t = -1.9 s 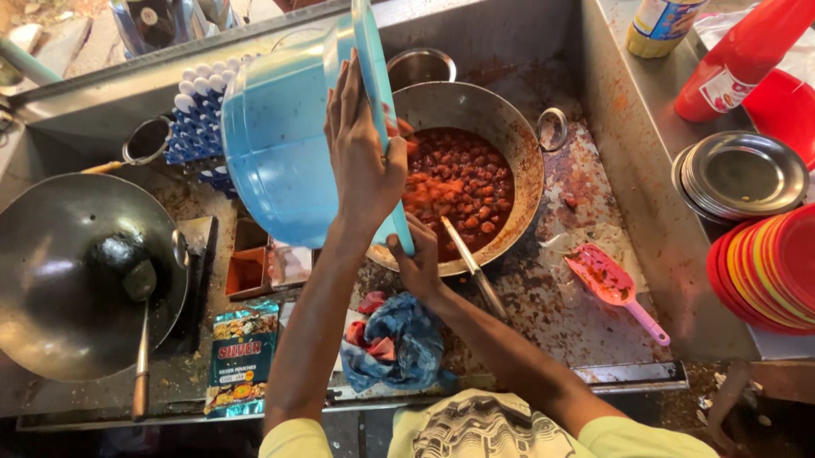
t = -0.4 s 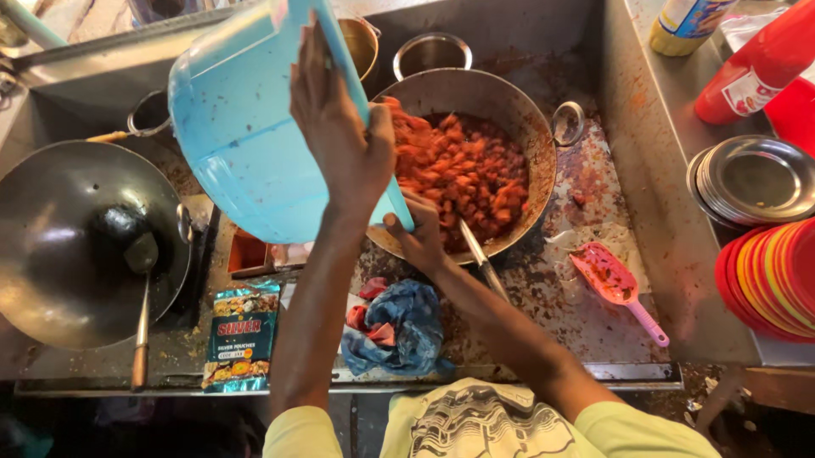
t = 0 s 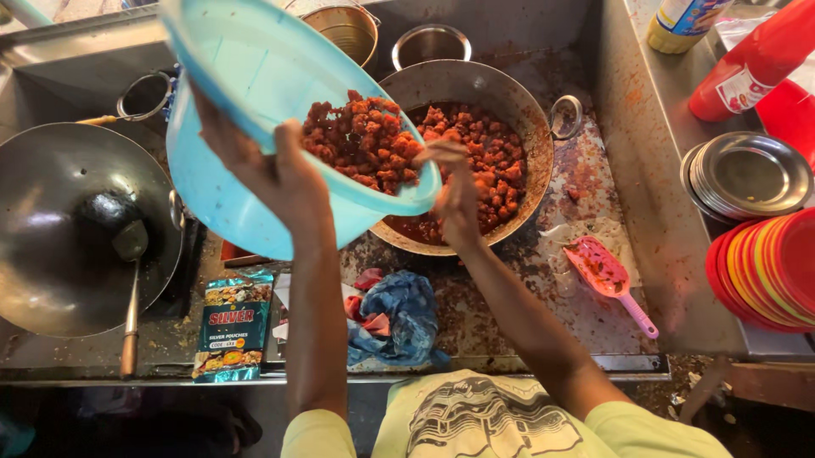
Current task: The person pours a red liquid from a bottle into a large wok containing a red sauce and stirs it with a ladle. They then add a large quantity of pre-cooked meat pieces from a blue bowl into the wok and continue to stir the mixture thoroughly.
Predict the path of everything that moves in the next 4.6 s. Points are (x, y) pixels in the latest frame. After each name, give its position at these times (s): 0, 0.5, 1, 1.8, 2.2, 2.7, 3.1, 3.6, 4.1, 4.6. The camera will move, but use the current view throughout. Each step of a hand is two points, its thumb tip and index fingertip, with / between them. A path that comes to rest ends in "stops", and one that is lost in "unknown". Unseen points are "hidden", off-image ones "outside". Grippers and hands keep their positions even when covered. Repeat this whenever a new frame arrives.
light blue plastic bowl: (290, 130) (239, 227) (270, 298) (321, 328) (314, 322) (321, 318) (324, 311) (305, 329) (304, 336) (308, 337)
long metal ladle with dark handle: (476, 249) (476, 249) (476, 249) (476, 249) (510, 201) (496, 185) (518, 164) (520, 167) (504, 162) (487, 169)
left hand: (292, 129)/(206, 73) (204, 317)/(165, 315) (253, 398)/(229, 379) (263, 405)/(246, 384) (249, 391)/(239, 371) (261, 388)/(247, 369) (270, 390)/(254, 369) (243, 408)/(230, 383) (232, 409)/(227, 389) (230, 405)/(225, 387)
right hand: (438, 194)/(429, 163) (375, 221)/(379, 183) (356, 296)/(363, 242) (471, 331)/(471, 305) (524, 220)/(525, 202) (572, 191)/(553, 177) (588, 167)/(572, 160) (587, 183)/(571, 171) (562, 189)/(553, 167) (559, 191)/(543, 174)

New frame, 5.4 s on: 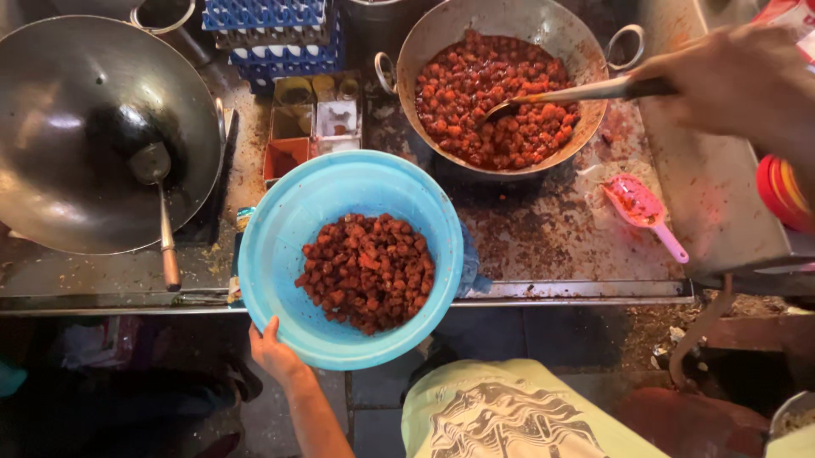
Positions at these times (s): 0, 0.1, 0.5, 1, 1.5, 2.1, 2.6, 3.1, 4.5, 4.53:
light blue plastic bowl: (352, 260) (350, 251) (352, 252) (346, 245) (346, 250) (445, 76) outside outside outside outside
long metal ladle with dark handle: (583, 92) (616, 75) (654, 71) (595, 60) (558, 144) stops
left hand: (274, 314)/(263, 298) (274, 315)/(263, 299) (273, 313)/(263, 297) (281, 309)/(268, 299) (288, 321)/(264, 313) (307, 55)/(297, 18) outside outside outside outside
right hand: (672, 100)/(630, 78) (689, 93)/(645, 70) (712, 90)/(682, 70) (671, 124)/(665, 101) (444, 247)/(442, 221) (538, 106)/(569, 63) (472, 13)/outside (448, 61)/(444, 37) (469, 66)/(473, 16) (470, 64)/(474, 19)

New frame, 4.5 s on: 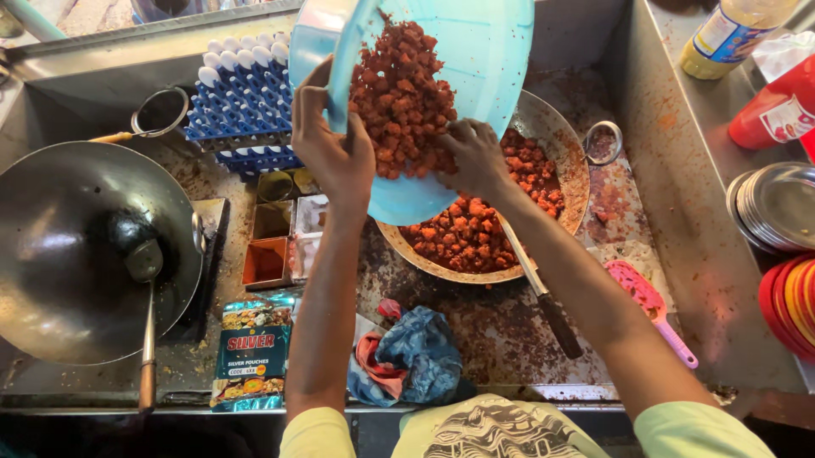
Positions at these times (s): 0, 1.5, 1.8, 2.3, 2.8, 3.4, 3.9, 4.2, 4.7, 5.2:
light blue plastic bowl: (413, 92) (305, 167) (217, 373) outside (157, 450) outside outside outside outside hidden
long metal ladle with dark handle: (528, 270) (528, 270) (528, 270) (528, 270) (536, 233) (588, 265) (632, 256) (576, 264) (533, 239) (625, 197)
left hand: (343, 115)/(341, 92) (250, 219)/(189, 198) (191, 446)/(159, 429) outside (191, 406)/(186, 399) (202, 366)/(208, 363) (413, 385)/(407, 355) (445, 381)/(432, 352) (437, 382)/(424, 355) (437, 385)/(423, 358)
right hand: (437, 179)/(437, 138) (457, 138)/(461, 113) (414, 270)/(404, 237) (410, 375)/(405, 338) (561, 295)/(565, 264) (665, 335)/(643, 298) (674, 316)/(655, 287) (657, 316)/(644, 288) (586, 278)/(581, 260) (678, 218)/(666, 211)

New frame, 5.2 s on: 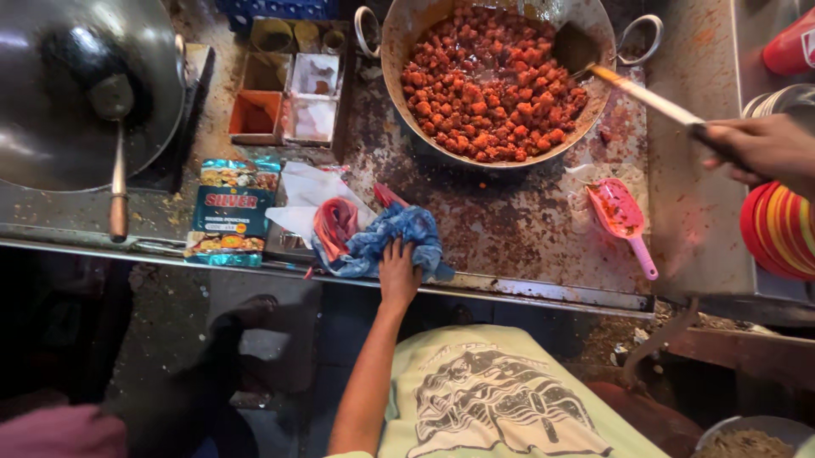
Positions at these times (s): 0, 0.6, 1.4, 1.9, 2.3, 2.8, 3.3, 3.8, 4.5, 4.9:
long metal ladle with dark handle: (656, 102) (603, 137) (539, 137) (617, 113) (586, 58) (517, 115) (665, 196) (540, 112) (654, 108) (556, 117)
left hand: (419, 269)/(411, 242) (418, 263)/(411, 242) (368, 266)/(357, 238) (367, 264)/(357, 238) stops
right hand: (700, 130)/(688, 126) (682, 212)/(678, 167) (562, 199)/(569, 171) (660, 195)/(662, 169) (637, 85)/(633, 87) (585, 181)/(571, 154) (728, 257)/(714, 216) (572, 172)/(570, 149) (694, 163)/(687, 148) (581, 183)/(579, 159)

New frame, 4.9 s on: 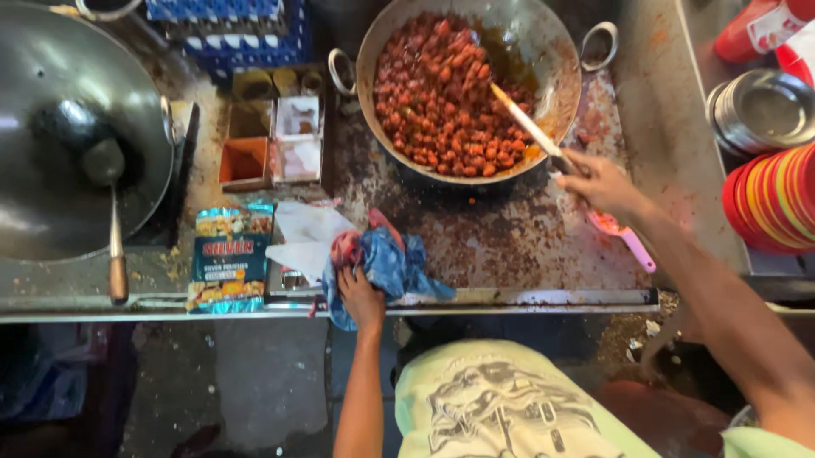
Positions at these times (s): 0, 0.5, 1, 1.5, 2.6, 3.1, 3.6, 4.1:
long metal ladle with dark handle: (528, 125) (625, 155) (518, 142) (529, 135) (651, 101) (632, 139) (571, 136) (554, 123)
crumpled blue and red cloth: (379, 267) (378, 259) (380, 259) (382, 261) (384, 262) (384, 261) (383, 250) (399, 245)
left hand: (371, 286)/(357, 264) (380, 257)/(348, 238) (394, 279)/(375, 250) (394, 279)/(374, 250) (393, 283)/(378, 252) (394, 281)/(377, 250) (377, 264)/(368, 242) (379, 258)/(381, 238)
right hand: (563, 183)/(557, 160) (706, 220)/(684, 178) (570, 196)/(560, 169) (592, 181)/(588, 159) (714, 133)/(696, 114) (722, 162)/(705, 143) (673, 167)/(657, 137) (621, 159)/(609, 129)

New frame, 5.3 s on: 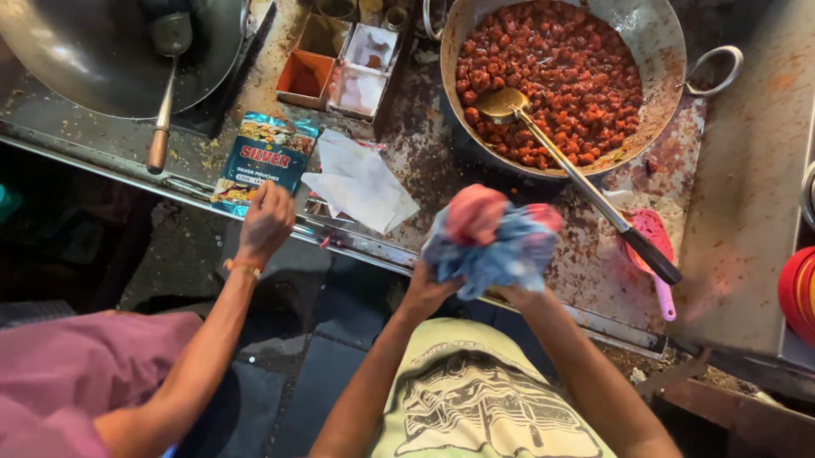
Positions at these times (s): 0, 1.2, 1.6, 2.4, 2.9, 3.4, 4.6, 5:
light blue plastic bowl: hidden hidden hidden hidden hidden outside outside (564, 413)
crumpled blue and red cloth: (490, 242) (441, 219) (448, 213) hidden hidden hidden (547, 177) (547, 177)
left hand: (461, 273)/(452, 240) (432, 283)/(424, 265) (464, 284)/(457, 270) outside outside outside outside (483, 413)/(456, 407)
right hand: (475, 260)/(482, 230) (454, 262)/(432, 232) (466, 261)/(445, 232) outside outside outside outside/(466, 443) (609, 390)/(612, 374)

